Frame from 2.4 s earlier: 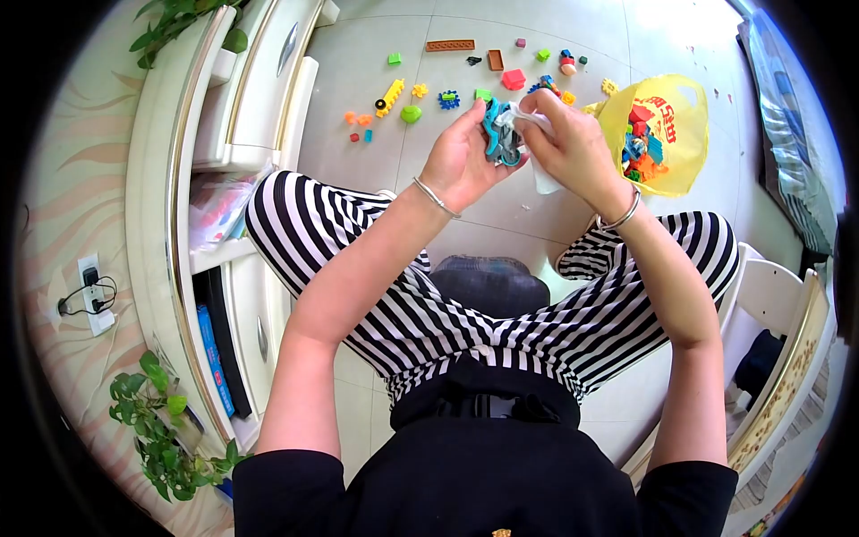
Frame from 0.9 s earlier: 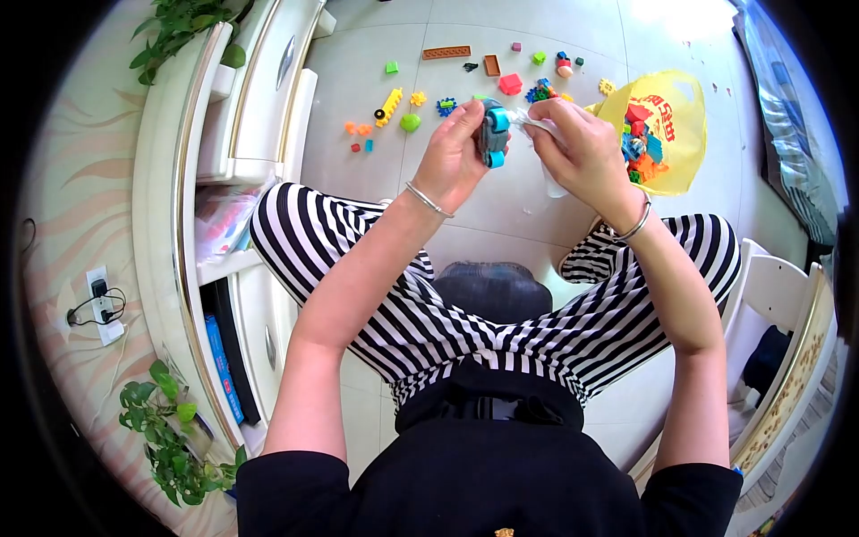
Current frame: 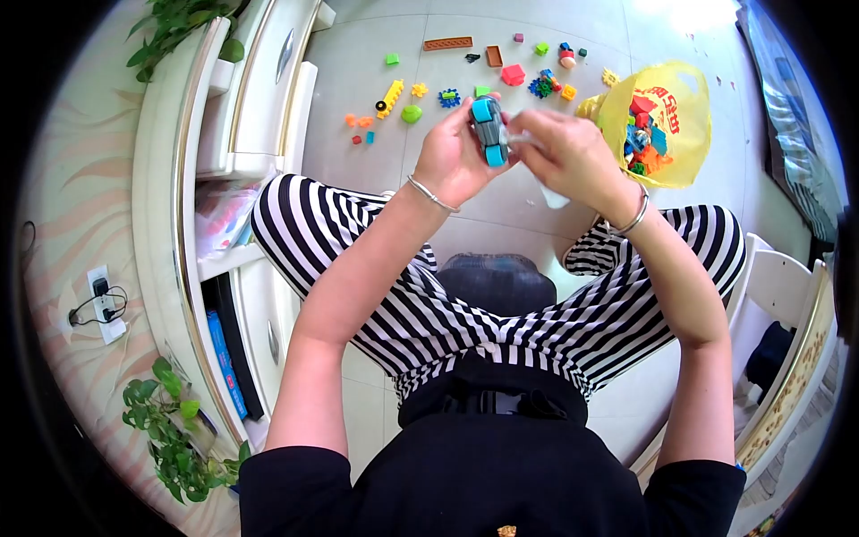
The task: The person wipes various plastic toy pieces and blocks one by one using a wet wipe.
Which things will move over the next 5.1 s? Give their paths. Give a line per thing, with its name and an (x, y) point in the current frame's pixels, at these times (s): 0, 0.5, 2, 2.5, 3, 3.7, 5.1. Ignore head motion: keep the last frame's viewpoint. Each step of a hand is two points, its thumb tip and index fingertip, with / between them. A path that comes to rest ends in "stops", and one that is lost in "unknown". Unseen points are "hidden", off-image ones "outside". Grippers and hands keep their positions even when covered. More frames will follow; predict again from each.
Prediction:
teal and gray toy vehicle: (489, 130) (475, 121) (497, 138) (487, 139) (481, 124) (480, 150) (622, 137)
white wet wipe: (548, 185) (506, 169) (547, 139) (516, 136) (507, 154) (534, 171) (656, 168)
left hand: (466, 97)/(500, 96) (451, 86)/(474, 95) (482, 102)/(508, 111) (472, 95)/(506, 105) (454, 84)/(490, 101) (472, 96)/(505, 108) (626, 113)/(640, 119)
right hand: (525, 146)/(519, 133) (511, 174)/(506, 164) (529, 125)/(532, 108) (520, 143)/(520, 128) (521, 158)/(517, 144) (521, 147)/(519, 134) (661, 140)/(649, 136)

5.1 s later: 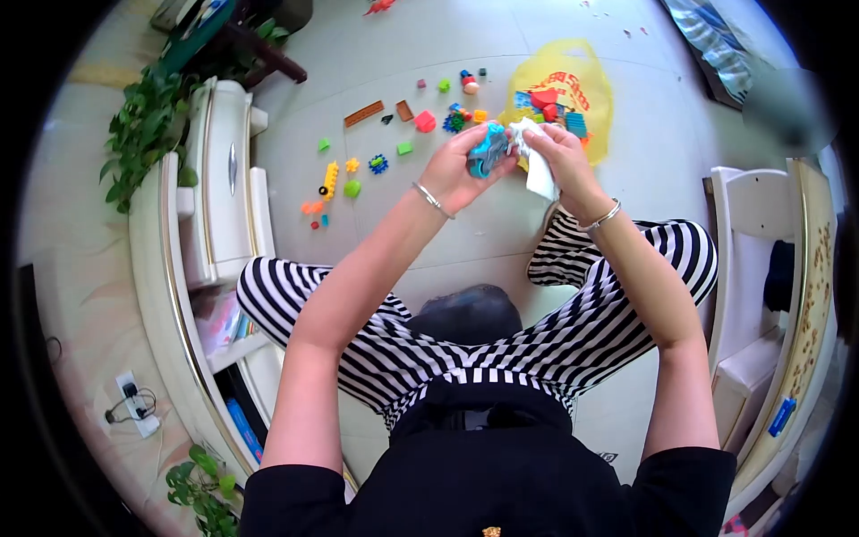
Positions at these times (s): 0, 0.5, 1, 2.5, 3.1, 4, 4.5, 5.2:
teal and gray toy vehicle: (489, 150) (565, 118) hidden hidden hidden hidden hidden hidden
white wet wipe: (536, 161) (589, 140) (519, 143) (424, 166) (407, 181) (406, 183) (400, 179) (410, 173)
green sloped block: (404, 148) (404, 148) (404, 148) (411, 144) (369, 161) (372, 170) (377, 179) (367, 171)
left hand: (480, 127)/(501, 123) (548, 90)/(575, 108) (495, 120)/(515, 122) (408, 143)/(407, 146) (354, 154)/(373, 147) (346, 166)/(366, 161) (385, 187)/(373, 166) (364, 187)/(363, 156)
right hand: (527, 132)/(518, 135) (597, 115)/(589, 111) (517, 115)/(510, 116) (418, 145)/(420, 147) (379, 152)/(382, 142) (382, 153)/(385, 142) (376, 157)/(372, 143) (387, 151)/(382, 140)

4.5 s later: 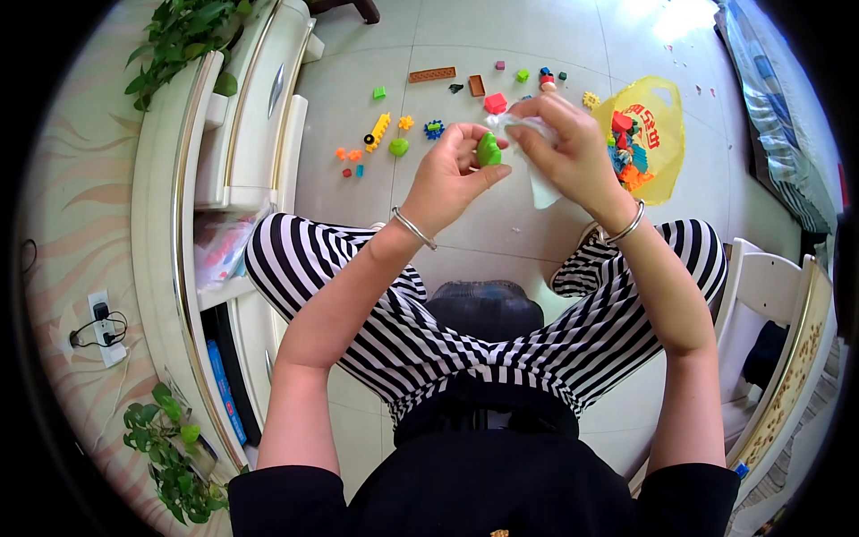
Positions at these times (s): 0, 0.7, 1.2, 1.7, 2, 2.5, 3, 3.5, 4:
white wet wipe: (537, 164) (541, 160) (532, 163) (539, 164) (537, 176) (498, 157) (530, 163) (528, 164) (537, 196)
green sloped block: (489, 150) (486, 138) (484, 142) (491, 155) (477, 143) (471, 132) (490, 133) (484, 131) (492, 143)
left hand: (506, 164)/(494, 136) (489, 156)/(493, 123) (480, 149)/(492, 130) (476, 149)/(495, 142) (458, 132)/(476, 129) (465, 133)/(467, 116) (467, 132)/(483, 122) (463, 130)/(478, 123) (474, 139)/(484, 136)
right hand: (519, 130)/(518, 114) (524, 128)/(524, 115) (516, 135)/(514, 121) (512, 133)/(513, 117) (506, 147)/(506, 134) (507, 155)/(504, 145) (509, 122)/(508, 118) (505, 129)/(504, 131) (511, 163)/(506, 168)

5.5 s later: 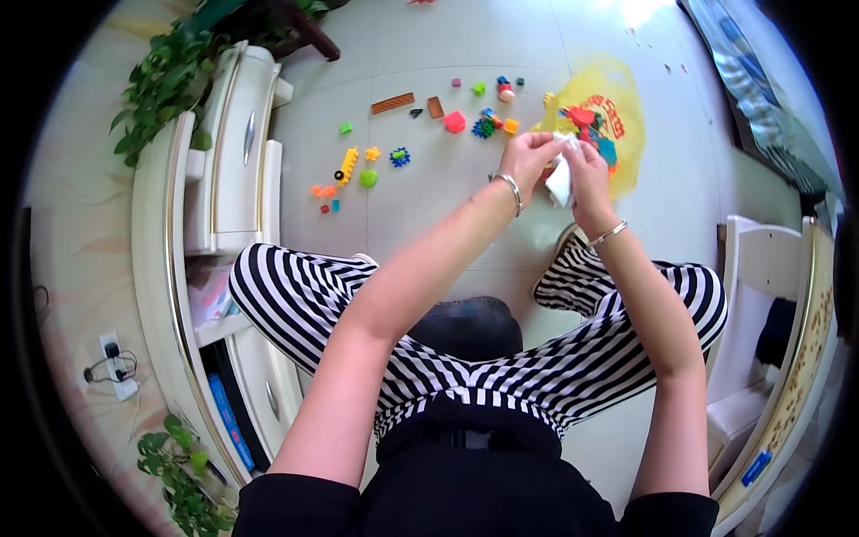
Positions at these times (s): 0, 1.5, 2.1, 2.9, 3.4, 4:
white wet wipe: (560, 172) (427, 177) (444, 153) (422, 220) (431, 169) (423, 164)
narrow lime green brick: hidden (420, 165) (404, 136) (376, 162) (376, 166) (384, 163)
left hand: (560, 141)/(556, 138) (418, 170)/(414, 166) (394, 140)/(405, 135) (367, 169)/(379, 154) (362, 170)/(373, 149) (367, 168)/(383, 153)
right hand: (566, 143)/(559, 144) (424, 162)/(427, 168) (419, 125)/(426, 123) (392, 204)/(394, 189) (396, 142)/(402, 140) (399, 123)/(419, 136)

